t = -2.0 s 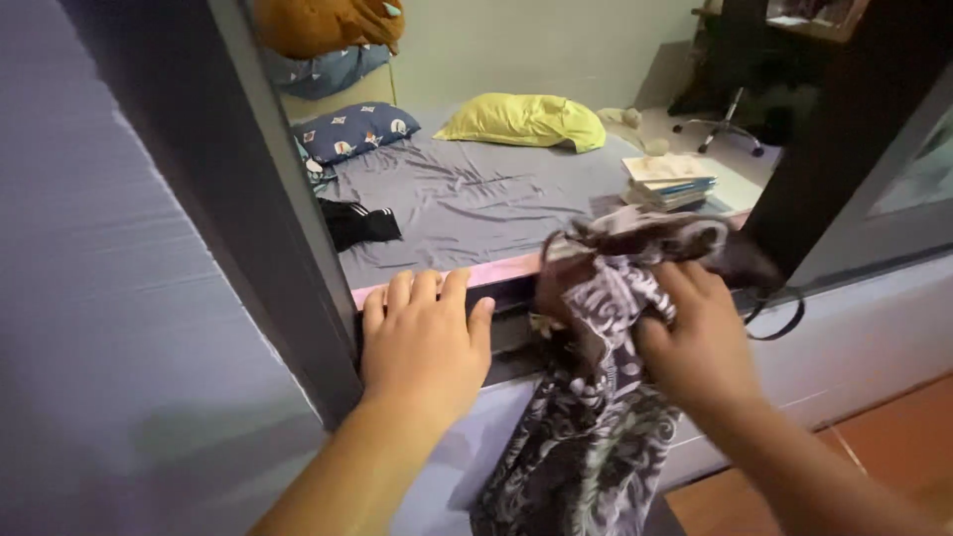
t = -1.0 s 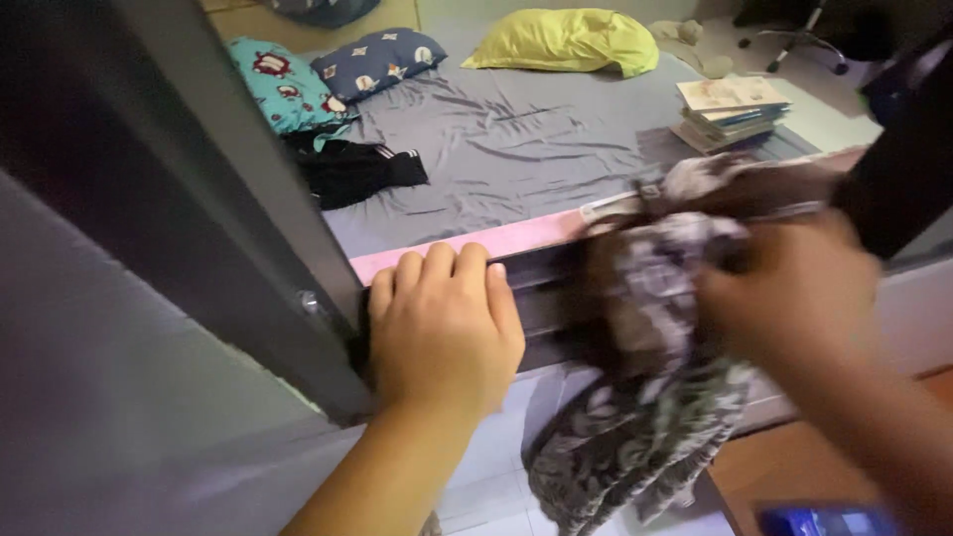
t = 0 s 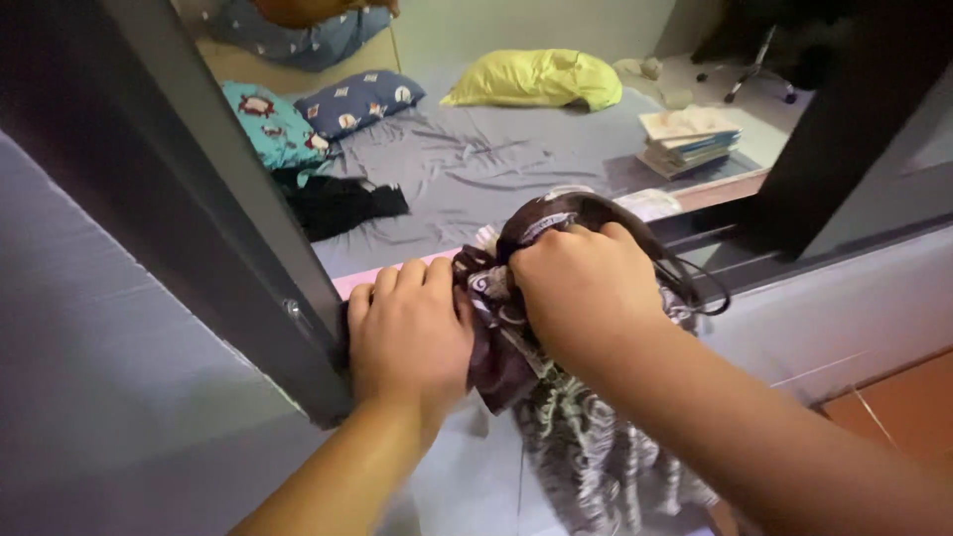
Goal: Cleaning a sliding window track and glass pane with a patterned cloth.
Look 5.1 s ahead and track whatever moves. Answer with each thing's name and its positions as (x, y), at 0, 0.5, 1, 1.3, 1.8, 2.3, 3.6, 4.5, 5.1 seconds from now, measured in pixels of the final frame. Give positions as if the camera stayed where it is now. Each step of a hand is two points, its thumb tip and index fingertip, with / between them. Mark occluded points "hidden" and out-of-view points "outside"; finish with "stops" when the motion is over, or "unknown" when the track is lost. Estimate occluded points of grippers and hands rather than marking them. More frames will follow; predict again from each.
brown and white patterned cloth: (554, 365) (675, 322) (548, 344) (647, 321) (523, 351) (665, 309) (539, 361) (643, 327) (593, 344)
left hand: (462, 288)/(445, 273) (464, 297)/(446, 275) (463, 297)/(445, 269) (458, 298)/(440, 282) (459, 299)/(439, 280) (456, 297)/(439, 287) (443, 297)/(441, 269) (454, 299)/(444, 290) (456, 302)/(444, 282)
right hand: (551, 297)/(552, 301) (721, 248)/(705, 241) (553, 293)/(536, 274) (694, 268)/(691, 241) (551, 296)/(538, 281) (713, 251)/(701, 228) (561, 309)/(555, 274) (671, 272)/(679, 247) (617, 286)/(616, 254)

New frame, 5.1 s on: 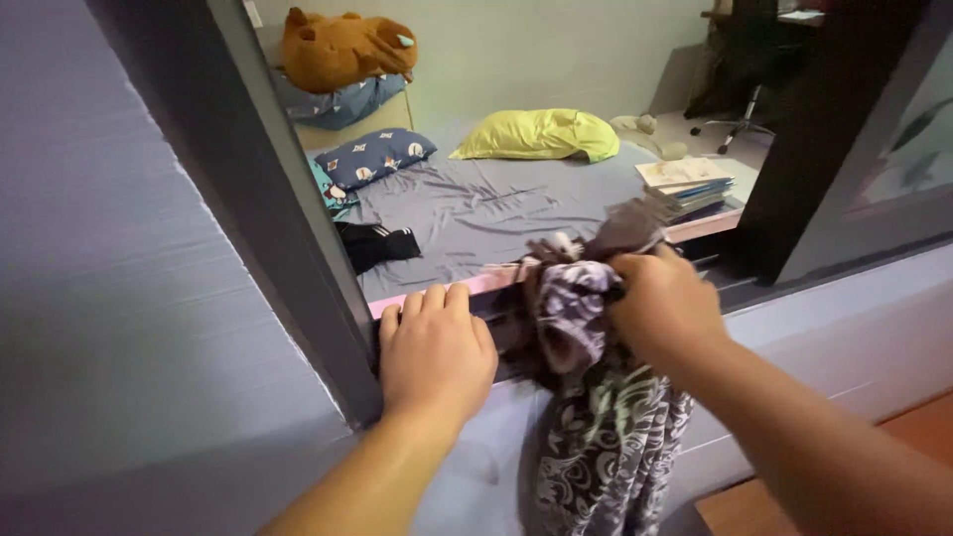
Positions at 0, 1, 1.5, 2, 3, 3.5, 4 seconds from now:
brown and white patterned cloth: (596, 357) (641, 343) (520, 375) (654, 343) (543, 369) (666, 347) (545, 374)
left hand: (474, 318)/(463, 301) (468, 319)/(459, 305) (454, 313)/(453, 288) (471, 319)/(459, 308) (464, 338)/(461, 297) (473, 318)/(459, 306) (462, 315)/(456, 295)
right hand: (615, 304)/(612, 277) (665, 294)/(668, 266) (542, 342)/(537, 304) (675, 294)/(682, 255) (566, 344)/(563, 283) (687, 296)/(683, 251) (569, 351)/(553, 283)

